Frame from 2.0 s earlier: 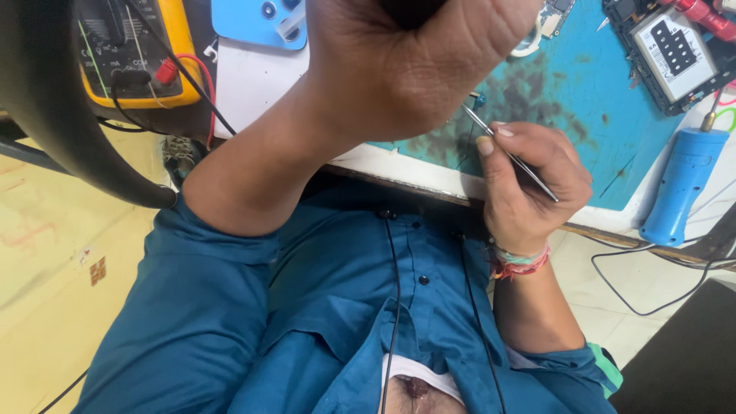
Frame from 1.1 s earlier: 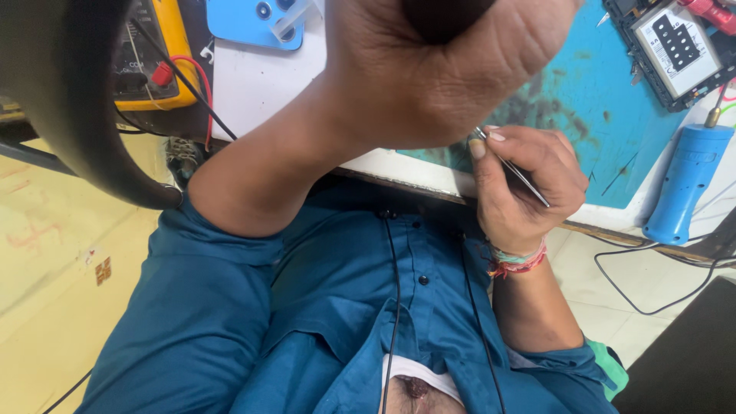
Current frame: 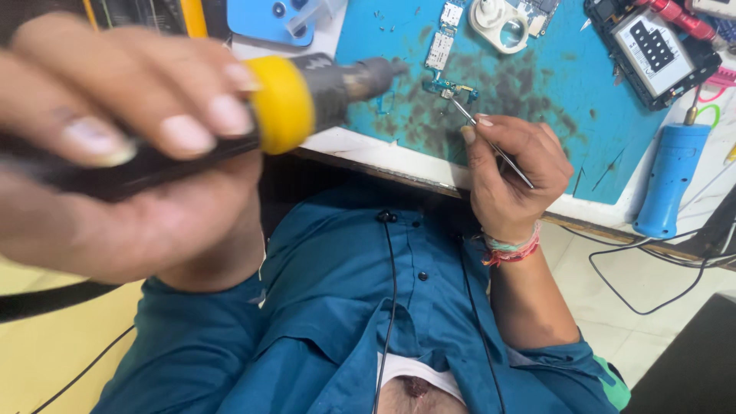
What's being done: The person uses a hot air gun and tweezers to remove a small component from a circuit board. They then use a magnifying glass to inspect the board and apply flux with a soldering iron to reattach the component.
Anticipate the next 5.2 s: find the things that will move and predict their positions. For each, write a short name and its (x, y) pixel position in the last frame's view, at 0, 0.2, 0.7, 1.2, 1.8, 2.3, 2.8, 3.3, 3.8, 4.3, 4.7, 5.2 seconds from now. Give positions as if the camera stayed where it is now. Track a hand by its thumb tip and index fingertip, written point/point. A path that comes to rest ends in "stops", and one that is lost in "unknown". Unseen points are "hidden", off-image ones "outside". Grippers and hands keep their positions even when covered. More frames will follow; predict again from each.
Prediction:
black and yellow hot air gun: (219, 121) (54, 131) hidden hidden hidden hidden hidden hidden hidden hidden hidden hidden
metal tweezers: (492, 144) (492, 141) (489, 143) (491, 142) (493, 141) (493, 142) (493, 144) (505, 166) (509, 172) (503, 147) (491, 136) (490, 133)
left hand: (5, 170)/(118, 134) outside/(44, 157) outside outside/(16, 11) outside/(75, 15) (340, 92)/(330, 99) (391, 95)/(379, 83) (391, 93)/(386, 79) (395, 103)/(387, 85) (399, 108)/(391, 90) (405, 114)/(424, 78) (407, 117)/(424, 80)
right hand: (470, 130)/(481, 128) (471, 130)/(482, 126) (470, 133)/(480, 129) (470, 130)/(481, 126) (470, 130)/(482, 127) (469, 131)/(482, 126) (471, 133)/(483, 128) (478, 149)/(493, 146) (477, 156)/(494, 151) (471, 131)/(493, 120) (458, 124)/(476, 111) (459, 121)/(477, 108)

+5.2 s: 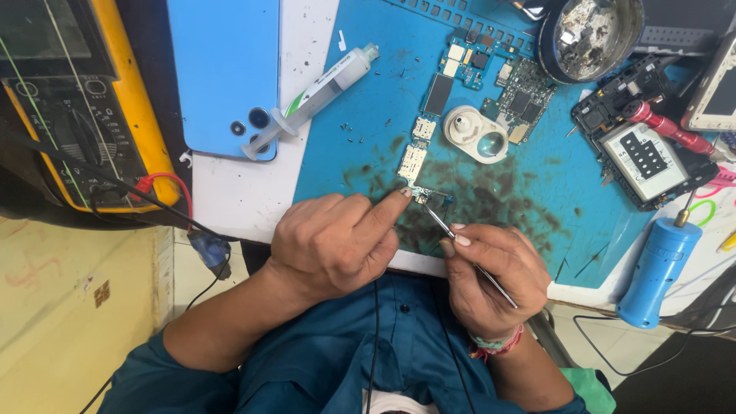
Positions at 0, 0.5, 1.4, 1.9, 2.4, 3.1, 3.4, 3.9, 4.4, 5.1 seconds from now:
metal tweezers: (470, 255) (468, 256) (501, 224) hidden hidden (624, 300) (485, 296) (516, 196) (540, 259) (499, 251)
long blue phone circuit board: (423, 129) (423, 129) (415, 130) (399, 124) (364, 159) (508, 206) (511, 219) (489, 190) (508, 190) (508, 190)
white magnifying loupe: (476, 135) (476, 135) (468, 146) (513, 142) (538, 135) (586, 228) (449, 277) (381, 194) (390, 177) (426, 208)
left hand: (386, 224)/(404, 190) (388, 224)/(403, 190) (412, 179)/(383, 149) (399, 159)/(372, 152) (360, 186)/(333, 173) (477, 225)/(491, 191) (430, 304)/(464, 283) (387, 241)/(377, 200) (393, 217)/(389, 177) (431, 238)/(430, 200)
right hand: (440, 231)/(457, 231) (442, 233)/(456, 232) (449, 181)/(490, 149) (498, 189)/(543, 170) (525, 173)/(571, 177) (572, 254)/(643, 257) (444, 298)/(470, 295) (493, 209)/(501, 201) (521, 242)/(531, 232) (484, 238)/(498, 229)

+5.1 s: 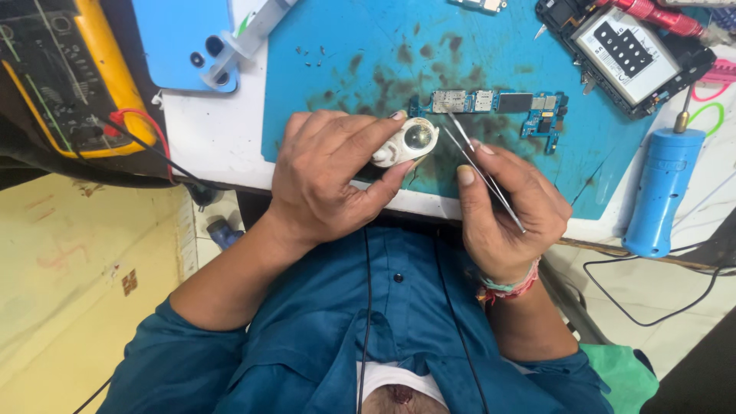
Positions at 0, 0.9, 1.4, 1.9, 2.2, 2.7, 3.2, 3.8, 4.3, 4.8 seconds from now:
metal tweezers: (485, 176) (486, 177) (506, 169) (500, 151) (496, 151) (492, 152) (491, 153) (489, 153) (489, 154) (503, 151)
white magnifying loupe: (406, 141) (404, 144) (401, 147) (400, 147) (399, 148) (397, 150) (396, 150) (397, 148) (397, 151) (370, 97)
left hand: (409, 164)/(400, 116) (409, 165)/(399, 115) (408, 166)/(398, 116) (410, 165)/(398, 116) (408, 166)/(396, 117) (404, 171)/(393, 123) (405, 170)/(391, 122) (406, 170)/(393, 122) (405, 171)/(392, 124) (377, 125)/(356, 74)
right hand: (469, 165)/(481, 150) (464, 167)/(478, 159) (488, 161)/(505, 149) (475, 141)/(488, 130) (471, 141)/(484, 131) (470, 144)/(481, 133) (467, 144)/(477, 134) (465, 145)/(478, 135) (465, 145)/(478, 135) (478, 138)/(493, 129)

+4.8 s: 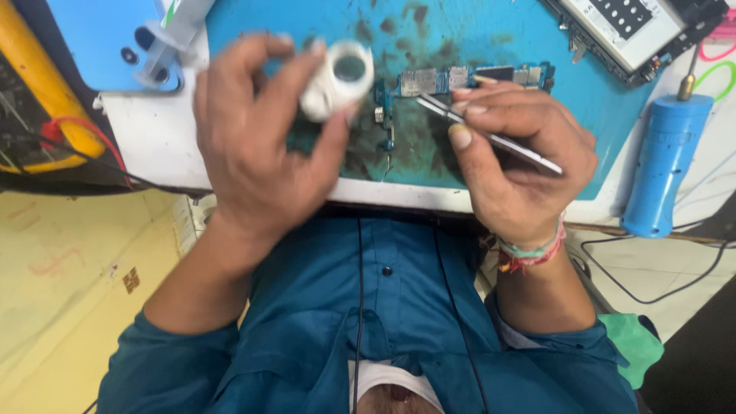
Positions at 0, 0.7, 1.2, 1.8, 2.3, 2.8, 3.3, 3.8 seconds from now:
black and yellow hot air gun: hidden hidden hidden (306, 234) (125, 254) (67, 191) (165, 38) (170, 25)
metal tweezers: (490, 136) (530, 123) (528, 139) (310, 221) (461, 227) (502, 55) (537, 78) (505, 113)
long blue phone circuit board: (458, 79) (472, 72) (472, 72) (472, 72) (472, 72) (466, 52) (470, 72) (441, 56)
white magnifying loupe: (338, 80) (339, 10) stops
left hand: (347, 112)/(315, 55) outside outside (284, 348)/(253, 360) (84, 343)/(56, 253) (214, 185)/(149, 126) outside/(336, 48) outside/(312, 68)
right hand: (461, 122)/(477, 111) (506, 113)/(516, 92) (505, 119)/(516, 89) (310, 223)/(270, 239) (395, 211)/(382, 250) (469, 91)/(477, 74) (489, 73)/(516, 9) (460, 97)/(470, 87)

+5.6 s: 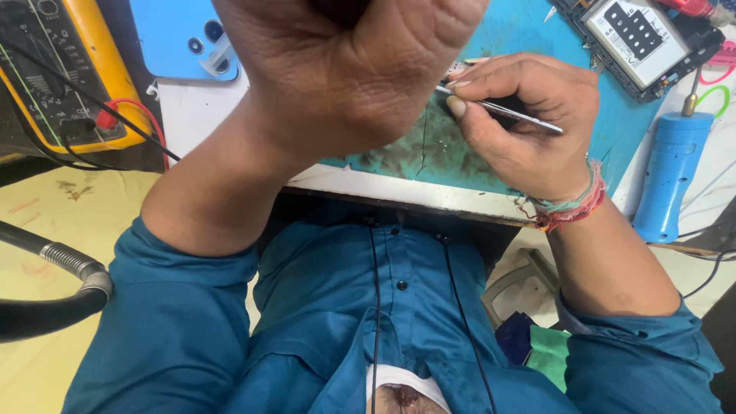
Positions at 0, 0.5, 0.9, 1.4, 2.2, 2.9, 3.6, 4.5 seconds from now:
black and yellow hot air gun: (339, 12) (339, 16) (205, 111) hidden hidden hidden hidden hidden
metal tweezers: (497, 109) (498, 109) (500, 106) (492, 100) (504, 99) (492, 94) (483, 158) (466, 165)
long blue phone circuit board: (455, 71) (456, 71) (455, 70) (451, 66) (455, 70) (457, 86) (482, 93) (482, 93)
white magnifying loupe: (368, 32) (368, 32) (368, 32) (368, 32) (368, 32) (357, 81) (410, 137) (405, 139)
left hand: outside/(451, 7) outside/(421, 27) (279, 109)/(281, 89) unknown
right hand: (458, 99)/(465, 91) (461, 101)/(466, 93) (464, 97)/(473, 89) (461, 98)/(470, 91) (472, 96)/(486, 85) (481, 103)/(471, 86) (463, 165)/(475, 134) (445, 169)/(453, 145)

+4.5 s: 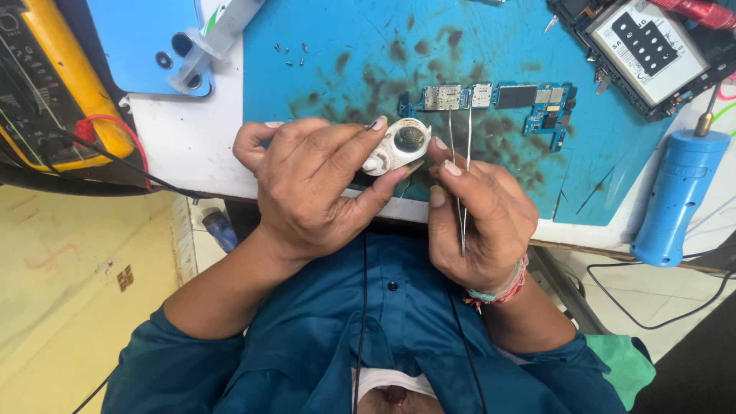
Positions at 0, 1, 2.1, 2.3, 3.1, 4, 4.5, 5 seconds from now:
metal tweezers: (461, 182) (459, 180) (465, 184) (478, 209) (485, 200) (454, 196) stops
white magnifying loupe: (397, 146) (396, 147) (399, 145) (385, 137) (364, 123) stops
left hand: (405, 172)/(378, 123) (405, 173)/(381, 123) (406, 173)/(379, 124) (395, 169)/(361, 118) (388, 181)/(381, 165) (384, 183)/(395, 150) stops
right hand: (440, 182)/(446, 163) (439, 183)/(445, 164) (445, 187)/(452, 167) (459, 200)/(466, 175) (469, 187)/(483, 164) (440, 184)/(445, 174) stops

